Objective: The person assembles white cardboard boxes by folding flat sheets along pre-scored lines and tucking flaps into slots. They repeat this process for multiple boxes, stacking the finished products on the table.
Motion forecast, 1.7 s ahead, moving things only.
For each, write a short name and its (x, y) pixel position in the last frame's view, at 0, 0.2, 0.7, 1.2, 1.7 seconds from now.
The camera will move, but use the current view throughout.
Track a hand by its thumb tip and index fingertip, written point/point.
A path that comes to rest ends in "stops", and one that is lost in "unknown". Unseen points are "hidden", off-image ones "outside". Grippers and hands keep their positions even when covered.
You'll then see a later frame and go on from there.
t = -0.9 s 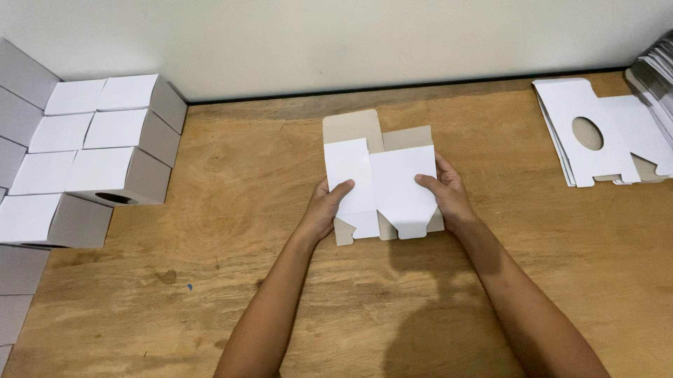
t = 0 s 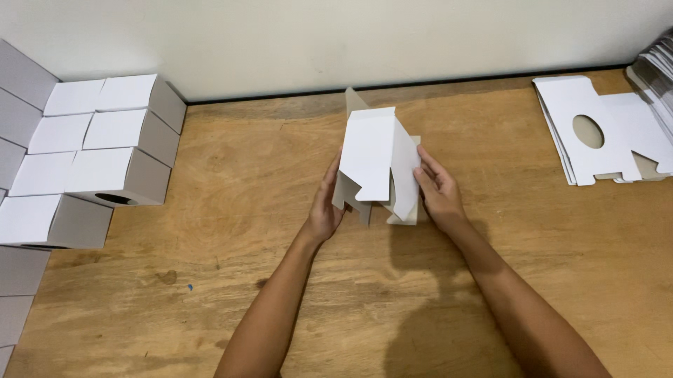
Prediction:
white cardboard box blank: (376, 164) (380, 164) (374, 160) (357, 157) (361, 164)
left hand: (320, 177)/(338, 147) (350, 199)/(348, 153) (381, 209)/(342, 150) (370, 202)/(331, 153) (374, 205)/(331, 158)
right hand: (419, 170)/(422, 148) (411, 181)/(416, 148) (402, 210)/(420, 152) (406, 189)/(398, 189) (380, 205)/(394, 175)

